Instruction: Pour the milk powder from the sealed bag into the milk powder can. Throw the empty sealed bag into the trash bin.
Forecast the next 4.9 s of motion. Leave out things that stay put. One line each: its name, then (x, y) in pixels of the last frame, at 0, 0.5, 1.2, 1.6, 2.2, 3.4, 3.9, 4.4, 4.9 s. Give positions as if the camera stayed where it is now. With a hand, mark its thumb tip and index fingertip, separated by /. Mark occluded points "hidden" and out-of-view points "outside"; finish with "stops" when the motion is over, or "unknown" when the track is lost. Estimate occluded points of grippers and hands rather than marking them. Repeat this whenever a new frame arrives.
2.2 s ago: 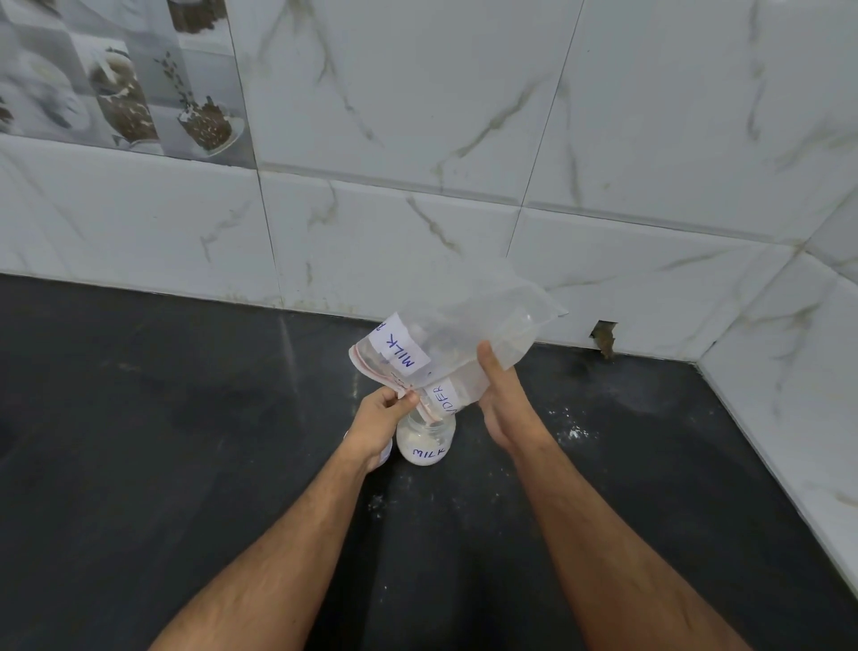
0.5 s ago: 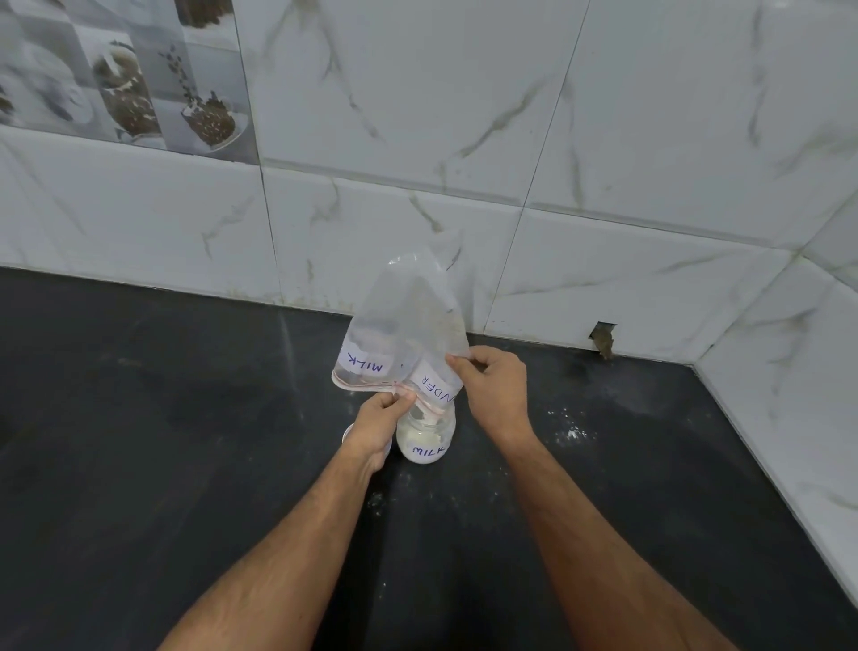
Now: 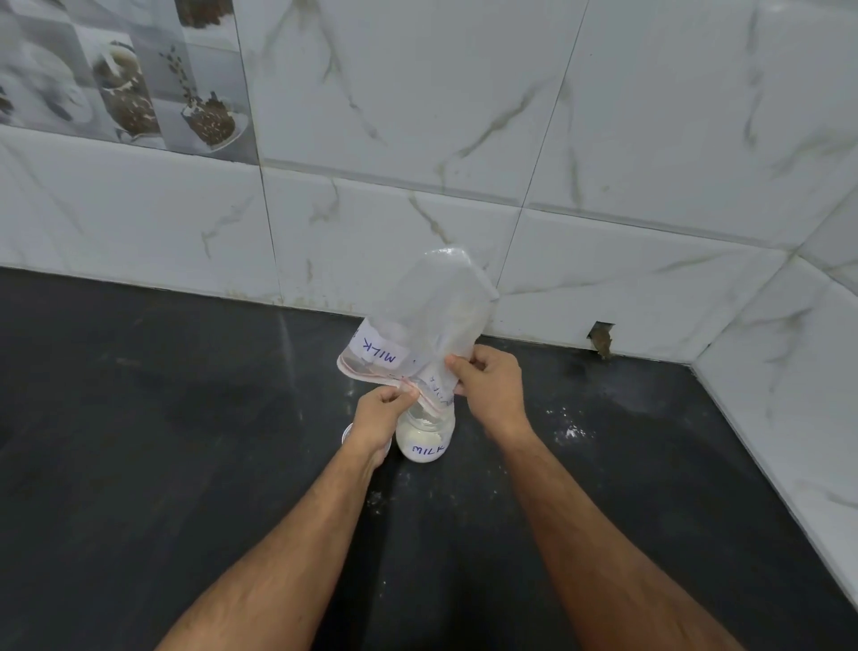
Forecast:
clear zip bag labeled milk powder: (422, 326) (452, 335) (471, 338) (472, 335) (513, 341) (569, 408) (612, 378) (624, 368) (634, 376)
left hand: (417, 398)/(419, 396) (420, 395)/(421, 405) (439, 392)/(429, 379) (440, 394)/(432, 375) (429, 355)/(412, 330) (523, 325)/(519, 345) (547, 339)/(545, 379) (543, 349)/(523, 386) (573, 346)/(571, 343)
right hand: (447, 358)/(447, 369) (469, 365)/(467, 378) (490, 367)/(488, 378) (494, 365)/(489, 366) (533, 360)/(530, 356) (665, 366)/(656, 361) (716, 333)/(701, 342) (738, 304)/(733, 322) (745, 275)/(732, 288)

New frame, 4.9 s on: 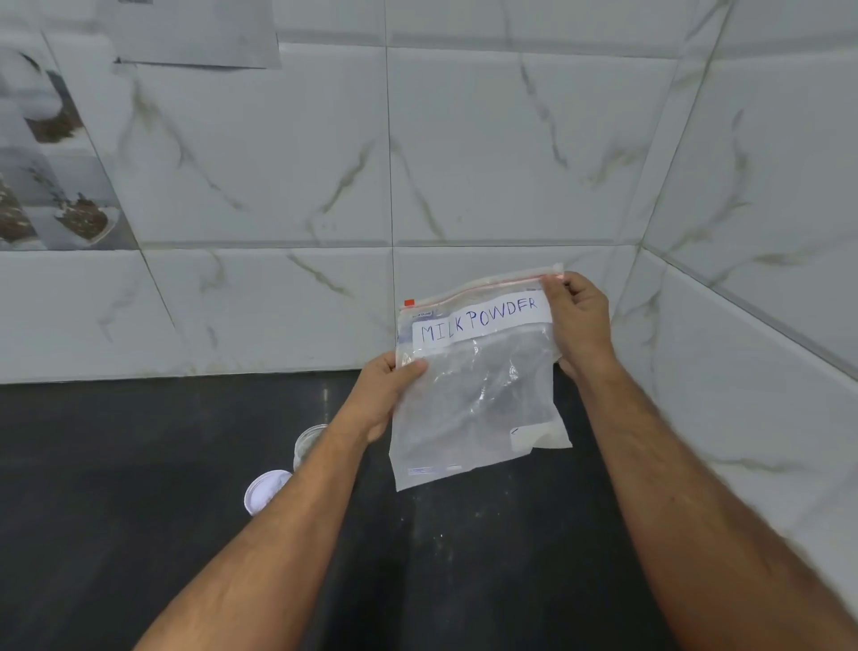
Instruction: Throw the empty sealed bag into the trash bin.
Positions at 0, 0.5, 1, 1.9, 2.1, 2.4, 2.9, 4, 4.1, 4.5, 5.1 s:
clear zip bag labeled milk powder: (479, 380) (446, 393) (439, 413) (527, 551) outside outside outside outside outside outside outside
left hand: (423, 363)/(428, 360) (389, 371)/(392, 360) (337, 368)/(381, 403) (507, 534)/(508, 500) outside/(615, 611) outside outside outside outside outside outside
right hand: (543, 275)/(534, 288) (492, 377)/(484, 360) (492, 378)/(480, 371) (554, 624)/(584, 564) outside outside outside outside outside outside outside

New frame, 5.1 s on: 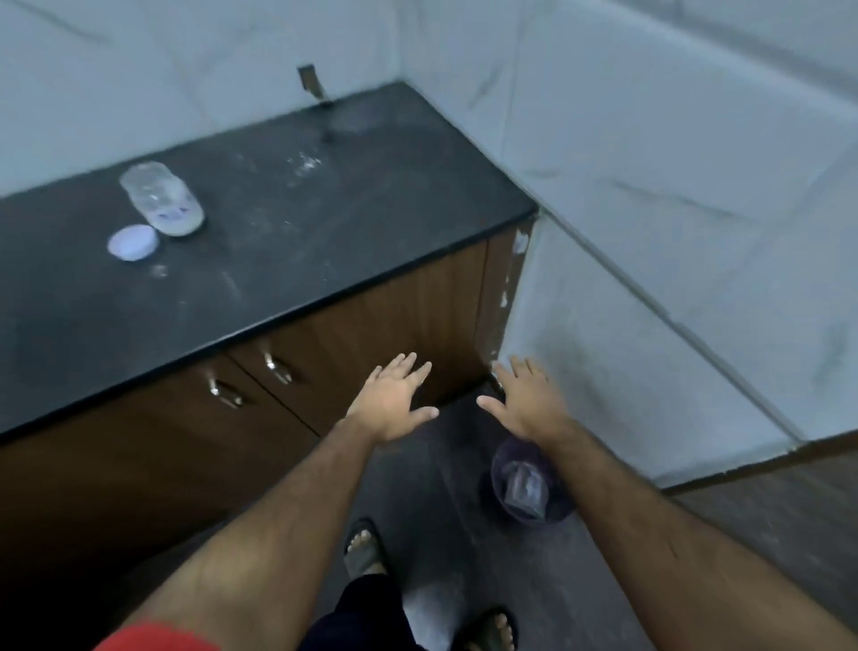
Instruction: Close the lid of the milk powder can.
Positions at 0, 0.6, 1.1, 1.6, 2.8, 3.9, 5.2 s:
clear jar labeled milk powder: (164, 200) (164, 200) (164, 200) (164, 200) (201, 177) (198, 143) (170, 140)
round white jar lid: (133, 242) (133, 242) (133, 242) (133, 242) (145, 239) (160, 91) (146, 98)
left hand: (436, 405)/(426, 357) (256, 285)/(241, 242) (157, 244)/(134, 217) (148, 225)/(119, 207) (155, 245)/(135, 220) (159, 83)/(170, 102) (145, 75)/(166, 92)
right hand: (479, 392)/(497, 358) (303, 265)/(318, 229) (207, 236)/(222, 202) (185, 224)/(194, 181) (189, 199)/(207, 164) (178, 152)/(202, 126) (147, 138)/(157, 130)

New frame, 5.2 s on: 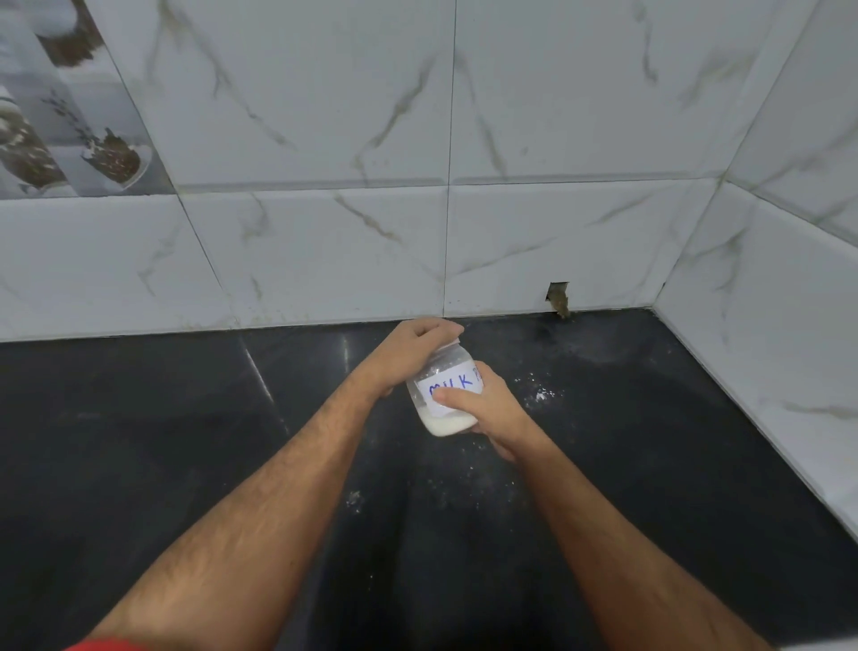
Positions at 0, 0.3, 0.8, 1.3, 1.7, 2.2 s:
clear jar labeled milk powder: (445, 391) (458, 381) (443, 387) (440, 390) (438, 400) (443, 428)
round white jar lid: (440, 342) (452, 337) (434, 341) (435, 339) (438, 355) (443, 389)
left hand: (456, 329)/(462, 340) (432, 342)/(430, 333) (459, 337)/(444, 357) (462, 341)/(447, 325) (447, 333)/(427, 321) (423, 398)/(429, 389)
right hand: (430, 396)/(437, 376) (435, 392)/(470, 356) (418, 403)/(457, 359) (415, 404)/(452, 356) (413, 423)/(444, 366) (435, 443)/(456, 396)

